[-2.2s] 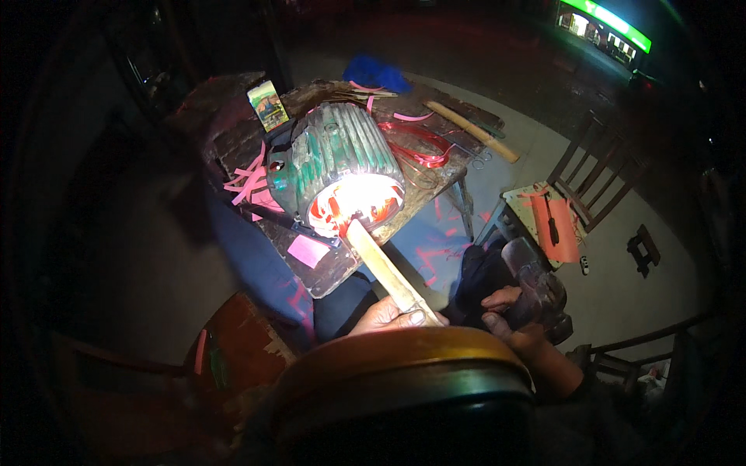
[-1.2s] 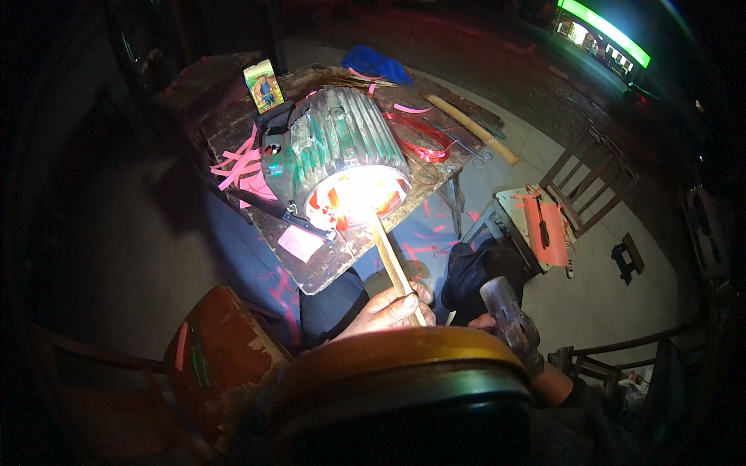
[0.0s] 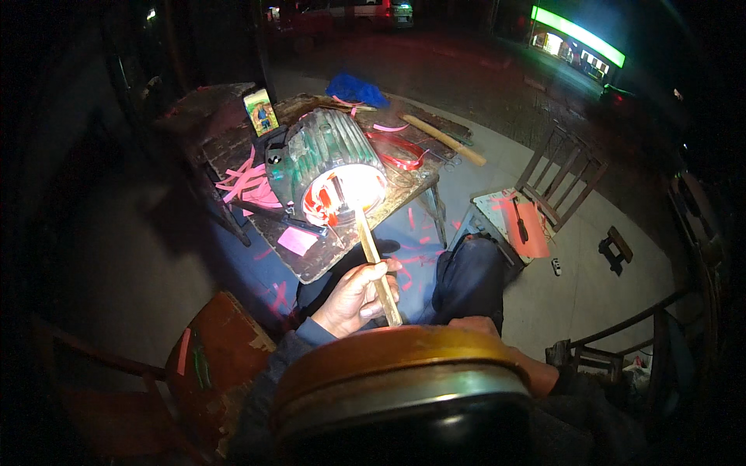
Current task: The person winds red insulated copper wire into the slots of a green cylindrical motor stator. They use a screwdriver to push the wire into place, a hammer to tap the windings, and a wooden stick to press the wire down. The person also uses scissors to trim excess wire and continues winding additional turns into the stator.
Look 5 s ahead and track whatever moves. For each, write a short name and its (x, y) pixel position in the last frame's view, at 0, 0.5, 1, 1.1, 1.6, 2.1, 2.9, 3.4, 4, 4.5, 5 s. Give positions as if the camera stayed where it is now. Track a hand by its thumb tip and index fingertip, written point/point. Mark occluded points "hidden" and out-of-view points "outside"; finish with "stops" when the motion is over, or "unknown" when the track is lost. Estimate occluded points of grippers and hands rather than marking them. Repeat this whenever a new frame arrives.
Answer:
flat wooden stick: (375, 263) (376, 268) (378, 264) (376, 261) (375, 261) (382, 272) (374, 258) (373, 254) (376, 266) (390, 286) (398, 276)
black-handled hammer: hidden (438, 313) (414, 325) (407, 324) (409, 324) (424, 330) (407, 330) (407, 322) (422, 323) (441, 335) (438, 326)
left hand: (381, 262)/(398, 267) (388, 267)/(401, 269) (385, 259)/(398, 261) (383, 256)/(397, 258) (380, 250)/(395, 254) (396, 273)/(407, 271) (376, 245)/(396, 247) (378, 247)/(397, 248) (388, 263)/(404, 264) (402, 288)/(415, 291) (419, 295)/(432, 303)
right hand: (440, 354)/(441, 339) (453, 332)/(456, 318) (447, 342)/(450, 330) (446, 345)/(448, 331) (444, 342)/(443, 327) (443, 348)/(444, 338) (438, 347)/(444, 336) (441, 340)/(442, 326) (443, 342)/(443, 326) (445, 347)/(440, 331) (442, 346)/(442, 310)

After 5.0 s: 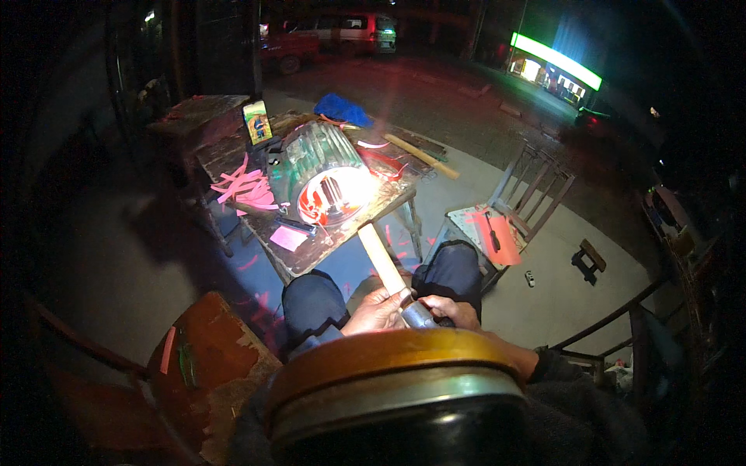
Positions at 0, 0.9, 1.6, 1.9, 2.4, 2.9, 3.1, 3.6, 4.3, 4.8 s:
flat wooden stick: (384, 263) (454, 234) (504, 247) (503, 238) (505, 236) (503, 235) (504, 231) (511, 230) stops
black-handled hammer: (420, 317) (492, 262) (524, 256) (522, 247) (519, 244) (506, 251) (502, 248) (495, 234) (503, 233) (503, 233)
left hand: (402, 286)/(413, 293) (385, 293)/(398, 298) (359, 264)/(353, 250) (358, 245)/(350, 225) (349, 235)/(334, 219) (354, 246)/(334, 240) (354, 250)/(333, 236) (364, 270)/(340, 230) (283, 227)/(254, 204) (273, 170)/(259, 159)
right hand: (425, 336)/(423, 301) (476, 275)/(482, 257) (513, 262)/(517, 262) (513, 252)/(518, 250) (508, 244)/(516, 251) (505, 259)/(514, 255) (503, 256)/(511, 254) (473, 249)/(476, 240) (418, 226)/(415, 225) (385, 191)/(384, 180)

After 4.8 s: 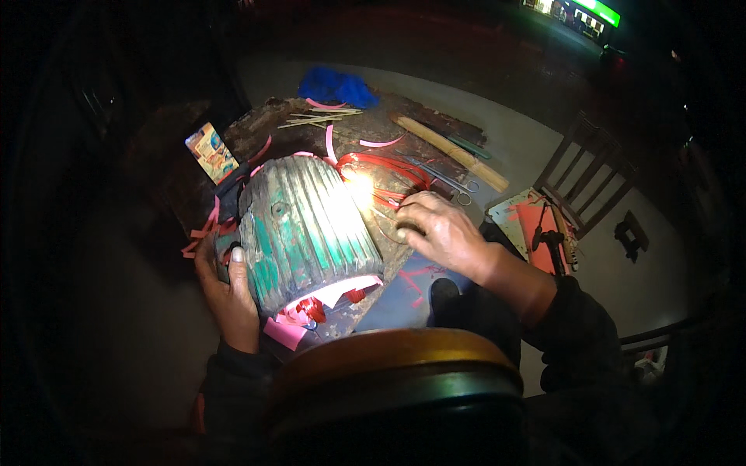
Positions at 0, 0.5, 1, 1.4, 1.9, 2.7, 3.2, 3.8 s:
green motor stator: (305, 233) (306, 229) (325, 237) (346, 235) (350, 232) (347, 226) (347, 228) (370, 223)
red copper wire coil: (385, 178) (389, 171) (435, 174) (470, 204) (454, 232) (443, 237) (480, 167) (405, 158)
red copper wire coil: (382, 184) (384, 173) (402, 169) (420, 185) stops
left hand: (235, 252)/(214, 234) (215, 223)/(212, 211) (294, 160)/(294, 161) (306, 161)/(299, 163) (329, 159)/(325, 161) (333, 158)/(326, 161) (337, 159)/(330, 161) (321, 172)/(316, 168)
right hand: (405, 237)/(402, 218) (405, 204)/(398, 191) (420, 237)/(423, 212) (387, 293)/(394, 263) (459, 234)/(469, 222) (443, 230)/(446, 224) (483, 156)/(482, 163) (398, 127)/(395, 126)

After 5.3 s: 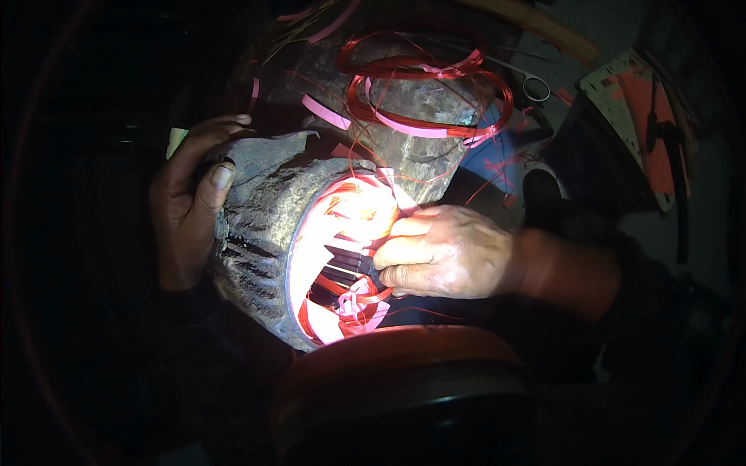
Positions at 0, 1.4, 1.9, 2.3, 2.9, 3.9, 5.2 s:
green motor stator: (297, 245) (304, 239) (293, 228) (291, 224) (286, 231) (294, 225) (295, 244)
left hand: (228, 169)/(240, 137) (190, 241)/(214, 215) (205, 226)/(245, 195) (206, 221)/(244, 188) (204, 231)/(231, 192) (228, 266)/(241, 224) unknown
right hand: (403, 292)/(395, 277) (368, 292)/(346, 275) (355, 287)/(322, 259) (371, 296)/(320, 251) (343, 289)/(310, 255) (401, 290)/(390, 277) (405, 272)/(402, 259)

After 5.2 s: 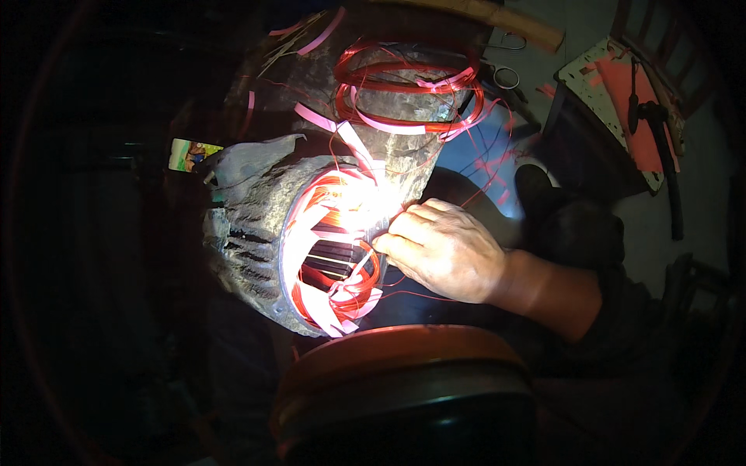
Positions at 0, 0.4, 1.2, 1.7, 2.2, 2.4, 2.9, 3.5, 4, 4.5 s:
green motor stator: (291, 239) (294, 235) (319, 217) (282, 245) (251, 280) (249, 281) (256, 267) (260, 265) (256, 276) (256, 276)
red copper wire coil: (406, 68) (406, 68) (406, 68) (406, 68) (406, 68) (406, 68) (406, 68) (429, 62) (402, 49) (344, 3)
right hand: (395, 261)/(391, 248) (382, 249)/(372, 229) (379, 259)/(370, 239) (387, 259)/(366, 238) (396, 269)/(380, 262) (395, 269)/(381, 261) (401, 272)/(379, 265) (510, 89)/(497, 79) (449, 74)/(449, 62) (350, 3)/outside

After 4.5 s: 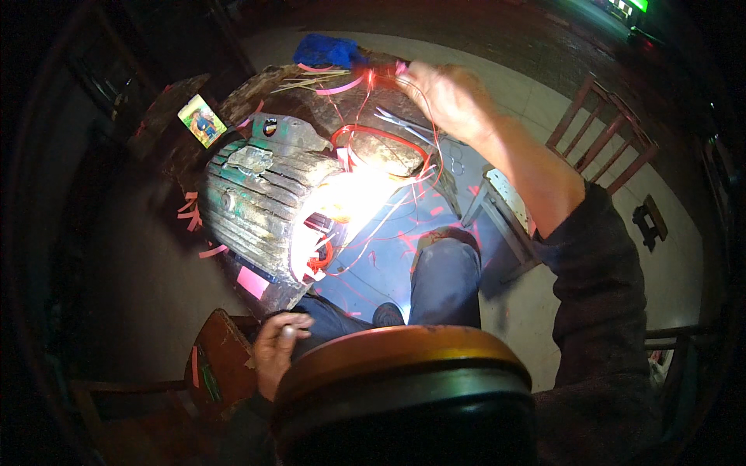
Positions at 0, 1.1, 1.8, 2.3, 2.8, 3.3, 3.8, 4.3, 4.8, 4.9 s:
red copper wire coil: (379, 76) (527, 309) (508, 242) (458, 343) (455, 314) (428, 295) (357, 276) (342, 261) (324, 269) (320, 271)
left hand: (289, 325)/(296, 311) (345, 261)/(355, 257) (370, 318)/(345, 268) (433, 375)/(435, 300) (396, 351)/(406, 314) (345, 303)/(371, 303) (263, 242)/(281, 271) (238, 222)/(251, 226) (217, 227)/(235, 239) (215, 229)/(233, 240)
right hand: (400, 83)/(415, 85) (508, 380)/(502, 361) (528, 325)/(502, 318) (432, 355)/(434, 332) (411, 356)/(422, 326) (352, 334)/(353, 281) (377, 307)/(383, 297) (353, 380)/(321, 370) (430, 345)/(428, 336) (457, 322)/(448, 306)

